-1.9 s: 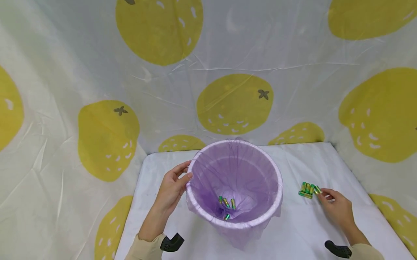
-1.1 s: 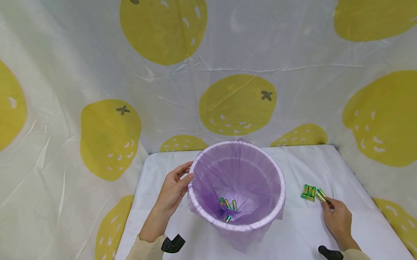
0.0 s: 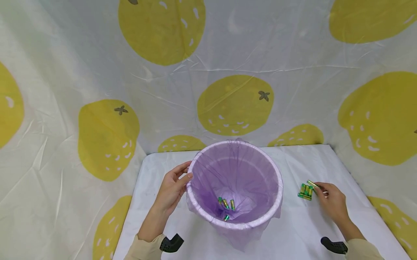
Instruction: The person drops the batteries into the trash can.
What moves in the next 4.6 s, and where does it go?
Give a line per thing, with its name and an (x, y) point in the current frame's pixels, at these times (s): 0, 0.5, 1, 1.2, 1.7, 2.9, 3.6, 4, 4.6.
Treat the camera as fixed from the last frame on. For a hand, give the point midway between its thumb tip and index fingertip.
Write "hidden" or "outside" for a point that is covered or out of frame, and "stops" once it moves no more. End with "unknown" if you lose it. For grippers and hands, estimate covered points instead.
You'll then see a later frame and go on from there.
green and gold battery: (312, 185) (306, 179) (301, 170) (298, 166) (287, 156) (241, 151) (227, 197) stops
right hand: (321, 188) (315, 181) (308, 173) (305, 169) (297, 160) (249, 152) (251, 148) (263, 151) (284, 152)

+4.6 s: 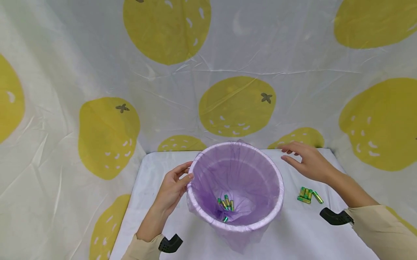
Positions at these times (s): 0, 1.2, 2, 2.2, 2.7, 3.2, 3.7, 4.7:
green and gold battery: (317, 197) (317, 197) (317, 197) (317, 197) (317, 197) (319, 196) (320, 195) (317, 185)
right hand: (286, 155) (315, 171) (321, 182) (322, 186) (324, 195) (324, 195) (325, 192) (321, 186)

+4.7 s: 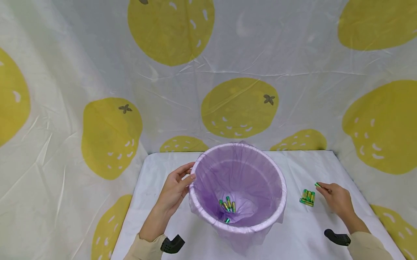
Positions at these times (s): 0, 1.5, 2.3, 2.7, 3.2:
green and gold battery: (321, 187) (300, 164) (283, 153) (270, 151) hidden
right hand: (324, 188) (303, 166) (286, 155) (273, 153) unknown

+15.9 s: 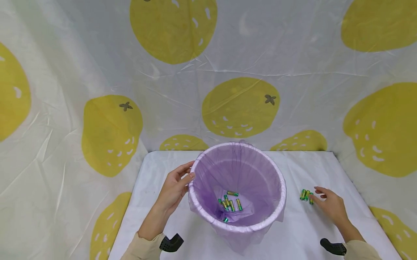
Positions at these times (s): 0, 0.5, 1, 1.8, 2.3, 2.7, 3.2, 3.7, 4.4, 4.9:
green and gold battery: (311, 198) (313, 198) (316, 198) (318, 195) (318, 188) (314, 183) (309, 173) (300, 160) (285, 149) hidden
right hand: (317, 193) (318, 200) (322, 201) (323, 196) (322, 189) (318, 183) (313, 174) (305, 162) (289, 151) unknown

